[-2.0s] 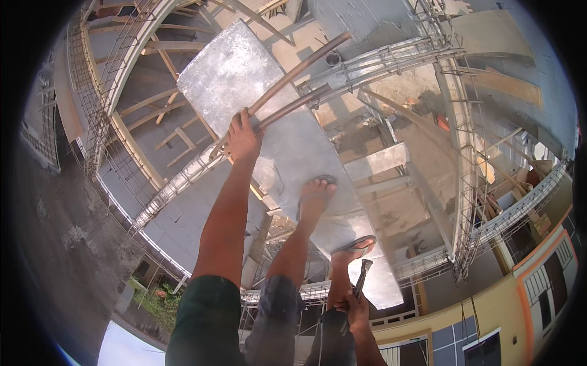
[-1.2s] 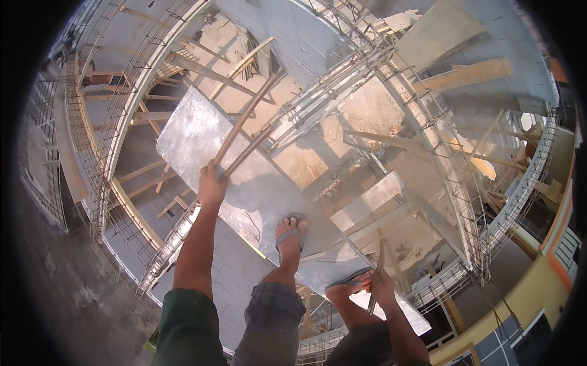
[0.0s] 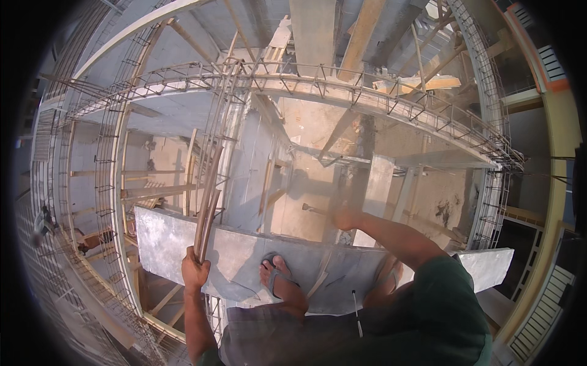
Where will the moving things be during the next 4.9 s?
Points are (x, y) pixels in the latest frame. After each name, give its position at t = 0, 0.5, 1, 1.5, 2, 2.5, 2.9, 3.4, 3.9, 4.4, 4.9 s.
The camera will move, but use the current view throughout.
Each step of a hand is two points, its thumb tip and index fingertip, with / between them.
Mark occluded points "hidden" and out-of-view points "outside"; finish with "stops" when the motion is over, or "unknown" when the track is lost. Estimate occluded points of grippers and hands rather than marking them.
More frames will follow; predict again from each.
pair of rusty steel rebar bending bars: (210, 194) (275, 216) (328, 215) (332, 226) (343, 209) (374, 166) (424, 92) (433, 80) (408, 77) (396, 80) (390, 79)
dark metal pincers: (320, 212) (354, 188) (380, 215) (359, 226) (342, 204) (380, 158) (416, 79) (422, 66) (388, 69) (377, 73) (371, 73)
left hand: (204, 263)/(198, 253) (261, 225)/(264, 214) (313, 217)/(322, 209) (313, 230)/(324, 221) (315, 214)/(323, 203) (279, 165)/(272, 148) (231, 156)/(205, 139) (230, 157)/(205, 139) stops
right hand: (330, 223)/(336, 217) (358, 198)/(366, 194) (379, 222)/(388, 223) (348, 231)/(361, 225) (348, 226)/(357, 207) (395, 186)/(400, 160) (433, 106)/(437, 86) (444, 90)/(444, 71) (411, 87)/(407, 69) (391, 90)/(393, 73) (377, 91)/(392, 72)

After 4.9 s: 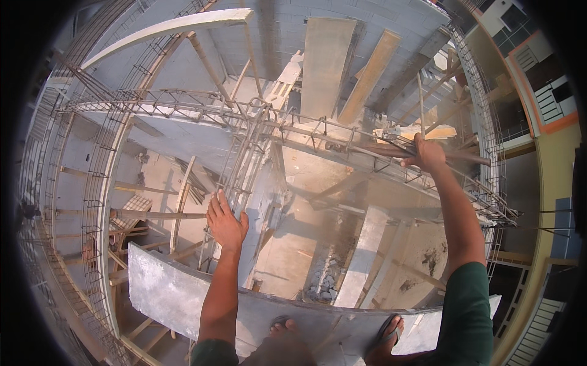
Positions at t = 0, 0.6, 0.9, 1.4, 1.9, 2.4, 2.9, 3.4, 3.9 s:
dark metal pincers: (400, 144) (392, 142) (389, 144) (370, 140) (363, 112) (343, 121) (328, 147) (324, 152) (324, 152)
left hand: (240, 212)/(218, 190) (241, 213)/(220, 190) (241, 212)/(220, 190) (240, 212)/(220, 190) (241, 213)/(219, 190) (242, 213)/(221, 190) (242, 213)/(221, 190) (244, 213)/(221, 189) (259, 222)/(228, 200)
right hand: (404, 163)/(420, 144) (390, 149)/(409, 143) (390, 152)/(404, 151) (374, 149)/(380, 143) (355, 100)/(354, 105) (333, 114)/(340, 120) (323, 136)/(338, 127) (350, 205)/(350, 184) (412, 289)/(415, 275)

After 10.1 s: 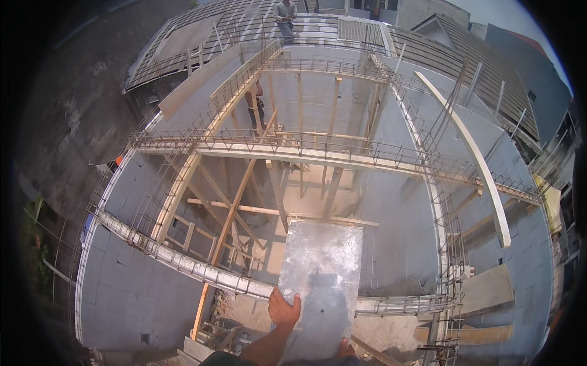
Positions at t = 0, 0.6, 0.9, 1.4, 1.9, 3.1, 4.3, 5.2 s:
bundle of thin tie wire: hidden hidden hidden hidden hidden (297, 205) (366, 342) (334, 353)
left hand: (298, 296)/(274, 287) (296, 301)/(270, 287) (297, 316)/(274, 299) (296, 320)/(275, 303) (296, 311)/(286, 305) (308, 230)/(302, 195) (363, 330)/(358, 336) (257, 292)/(267, 302)
right hand: (344, 337)/(344, 346) (339, 335)/(340, 342) (350, 334)/(350, 339) (369, 327)/(365, 332) (363, 321)/(359, 324) (383, 217)/(388, 203) (378, 327)/(372, 328) outside

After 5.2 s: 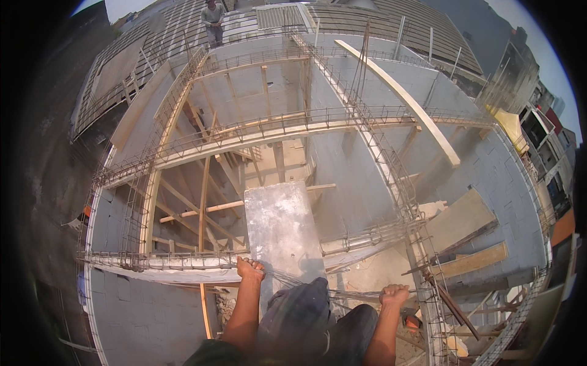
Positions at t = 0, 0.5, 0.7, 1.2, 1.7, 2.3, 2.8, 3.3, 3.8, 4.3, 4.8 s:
bundle of thin tie wire: (316, 289) (326, 308) (329, 293) (329, 287) (331, 285) (330, 289) (330, 293) (317, 288) (313, 283) (343, 266) (357, 239)
left hand: (236, 257)/(245, 261) (284, 286)/(278, 286) (315, 289)/(317, 279) (328, 304)/(327, 296) (324, 302)/(326, 296) (310, 307)/(314, 305) (300, 300)/(304, 300) (299, 287)/(301, 286) (300, 277)/(294, 276) (338, 258)/(325, 249) (355, 232)/(357, 218)
right hand: (410, 285)/(400, 287) (370, 259)/(362, 271) (368, 248)/(358, 259) (397, 272)/(386, 272) (398, 265)/(385, 268) (399, 281)/(388, 282) (393, 289)/(386, 291) (334, 291)/(336, 294) (328, 291)/(332, 297) (358, 284)/(359, 289) (360, 252)/(358, 255)

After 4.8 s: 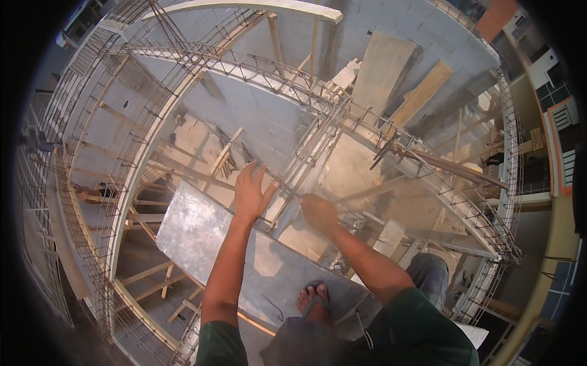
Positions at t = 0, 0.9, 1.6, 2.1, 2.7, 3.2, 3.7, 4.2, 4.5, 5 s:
bundle of thin tie wire: (285, 188) (281, 218) (283, 225) stops
single strand of tie wire: hidden hidden (338, 206) (350, 197) (346, 200) (357, 191) (332, 186) (342, 189) (372, 195) (358, 180)
left hand: (276, 184)/(264, 166) (290, 201)/(264, 188) (289, 207)/(263, 189) (282, 209)/(261, 189) (282, 209)/(262, 193) (281, 209)/(261, 191) (281, 208)/(259, 190) (280, 208)/(257, 190) (282, 208)/(261, 192) (281, 208)/(261, 193)
right hand: (301, 199)/(303, 201) (310, 195)/(318, 191) (342, 205)/(338, 206) (352, 196)/(349, 196) (349, 198)/(347, 199) (357, 190)/(355, 191) (337, 191)/(334, 194) (344, 191)/(342, 195) (371, 192)/(369, 199) (364, 179)/(358, 184)

